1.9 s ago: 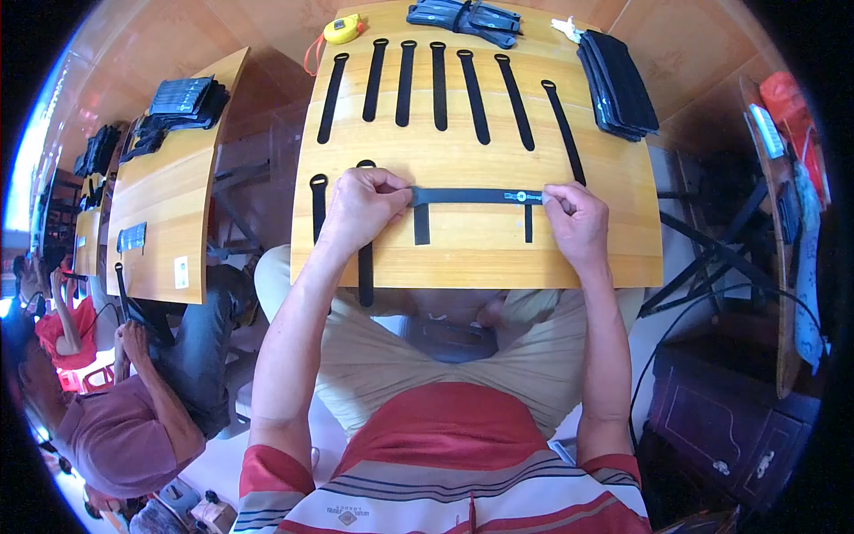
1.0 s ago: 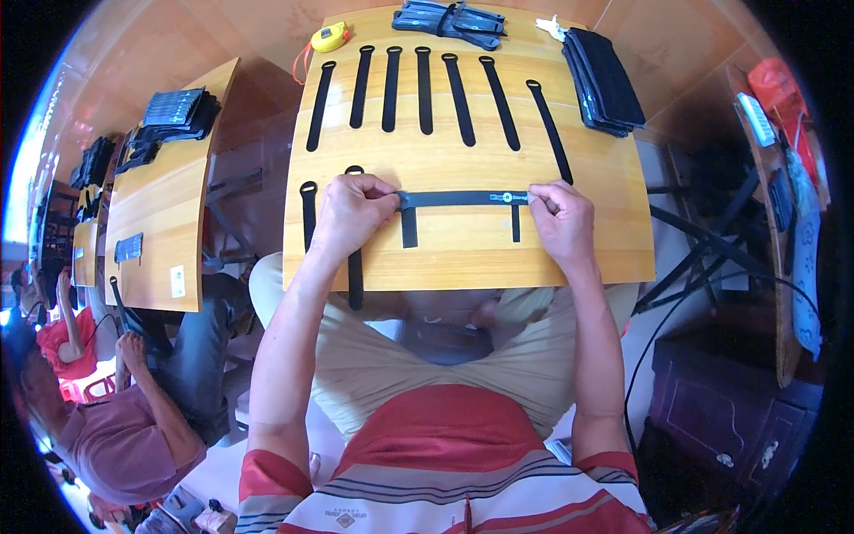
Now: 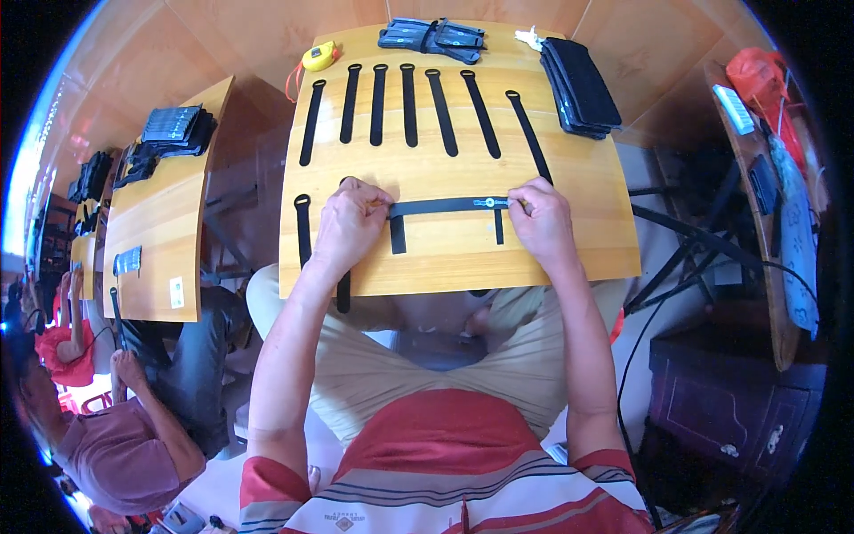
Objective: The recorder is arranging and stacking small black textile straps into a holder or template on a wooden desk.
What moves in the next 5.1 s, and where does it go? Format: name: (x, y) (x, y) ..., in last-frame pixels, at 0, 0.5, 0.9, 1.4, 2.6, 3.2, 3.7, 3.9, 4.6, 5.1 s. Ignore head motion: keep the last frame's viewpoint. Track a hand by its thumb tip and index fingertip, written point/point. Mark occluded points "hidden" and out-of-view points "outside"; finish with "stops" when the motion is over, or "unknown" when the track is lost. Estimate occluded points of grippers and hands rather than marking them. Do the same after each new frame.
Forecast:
black hook-and-loop strap: (344, 283) (344, 283) (344, 283) (344, 283) (344, 283) (346, 292) (444, 351) (442, 315) (453, 211) (449, 212)
left hand: (382, 207)/(384, 201) (383, 207)/(386, 201) (385, 214)/(401, 205) (385, 222)/(403, 206) (313, 258)/(311, 243) (353, 346)/(326, 319) (408, 379)/(409, 367) (389, 332)/(393, 327) (388, 216)/(393, 210) (382, 218)/(385, 219)
right hand: (514, 200)/(512, 196) (515, 197)/(512, 195) (514, 197)/(511, 194) (487, 207)/(492, 196) (415, 270)/(419, 237) (369, 334)/(359, 326) (506, 321)/(510, 298) (520, 286)/(517, 268) (524, 209)/(521, 202) (518, 213)/(521, 207)

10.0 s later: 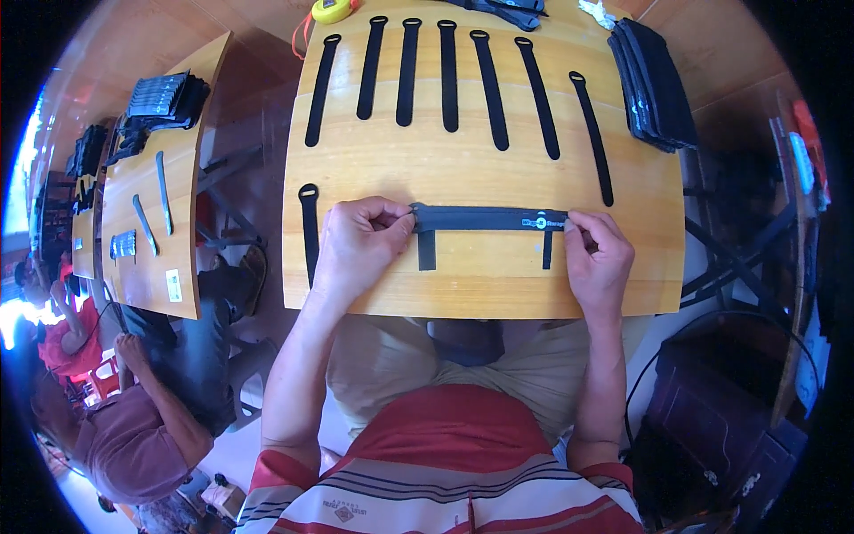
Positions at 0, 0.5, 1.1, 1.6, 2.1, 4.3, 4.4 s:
left hand: (409, 218)/(408, 217) (407, 218)/(399, 215) (404, 215)/(401, 208) (434, 238)/(423, 219) (505, 289)/(489, 231) (328, 292)/(296, 257) (320, 299)/(290, 267)
right hand: (571, 224)/(572, 215) (568, 221)/(569, 214) (569, 221)/(566, 212) (569, 219)/(566, 210) (570, 221)/(570, 210) (497, 265)/(516, 220) (486, 271)/(505, 226)

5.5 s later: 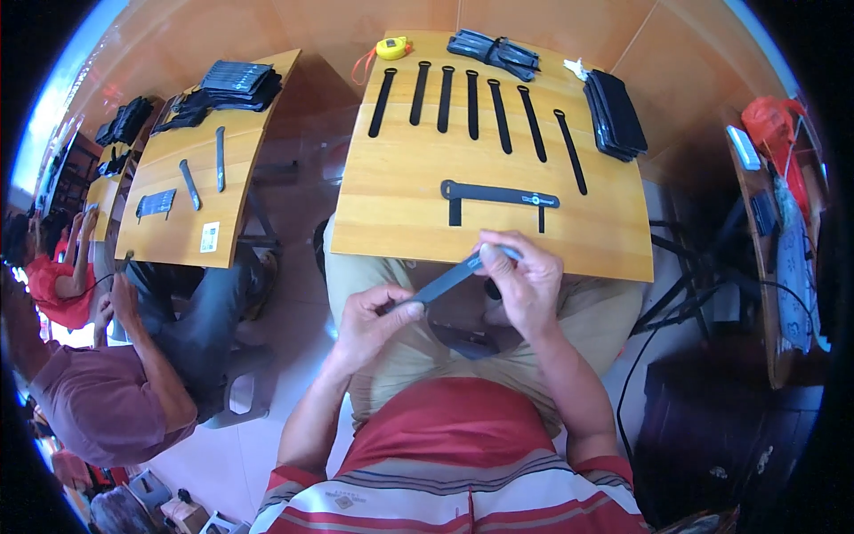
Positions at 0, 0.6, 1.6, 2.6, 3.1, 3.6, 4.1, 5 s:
black hook-and-loop strap: (450, 279) (487, 238) (496, 210) stops
left hand: (415, 308)/(418, 300) (428, 240)/(435, 239) (436, 204)/(436, 207) stops
right hand: (482, 249)/(476, 234) (552, 231)/(538, 232) (555, 215)/(554, 209) stops

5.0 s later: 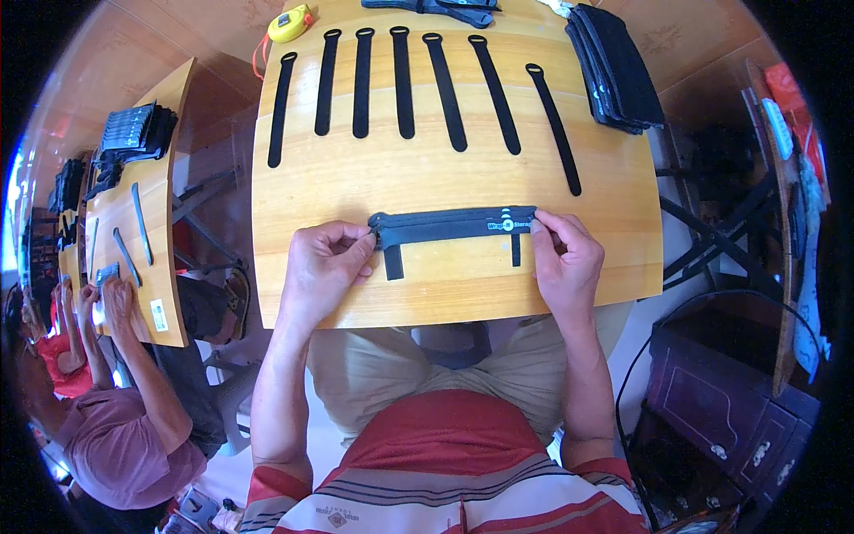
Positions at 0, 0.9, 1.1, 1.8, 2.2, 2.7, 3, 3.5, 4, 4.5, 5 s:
left hand: (373, 236)/(374, 239) (374, 237)/(377, 239) (374, 237)/(374, 242) (371, 239)/(372, 241) (370, 238)/(372, 242) (371, 236)/(372, 241) (373, 236)/(373, 241) (369, 236)/(364, 235) (384, 243)/(388, 215) (400, 282)/(385, 226) (374, 284)/(348, 233)
right hand: (536, 225)/(537, 214) (538, 224)/(539, 213) (537, 224)/(538, 214) (535, 224)/(536, 213) (534, 223)/(536, 211) (535, 222)/(537, 213) (533, 222)/(536, 214) (532, 218)/(533, 211) (516, 227)/(521, 215) (501, 254)/(520, 212) (552, 192)/(572, 169)

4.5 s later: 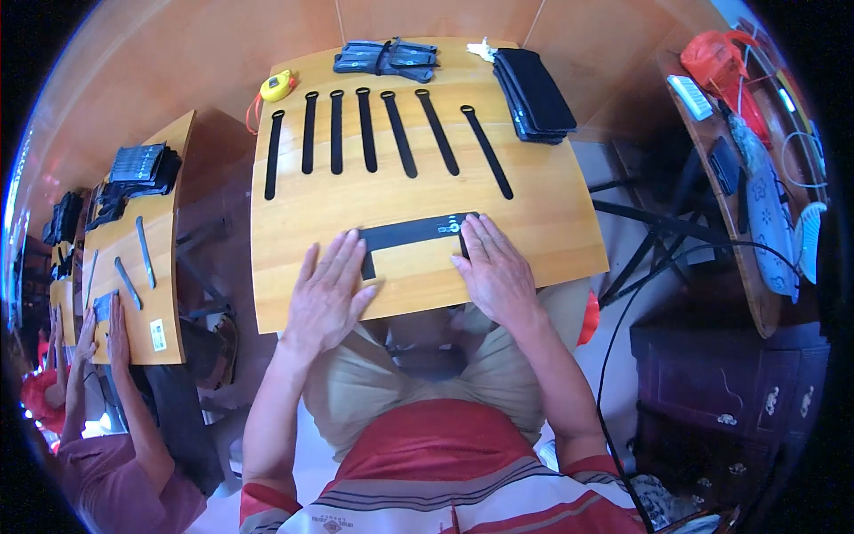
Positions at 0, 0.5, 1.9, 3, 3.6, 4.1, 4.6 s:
black hook-and-loop strap: (488, 151) (492, 149) (451, 314) (417, 246) stops
left hand: (375, 289)/(360, 245) (354, 292)/(331, 251) (399, 334)/(403, 324) (352, 258)/(353, 258) stops
right hand: (457, 259)/(469, 223) (494, 205)/(509, 184) (522, 293)/(513, 282) (487, 236)/(486, 228) stops

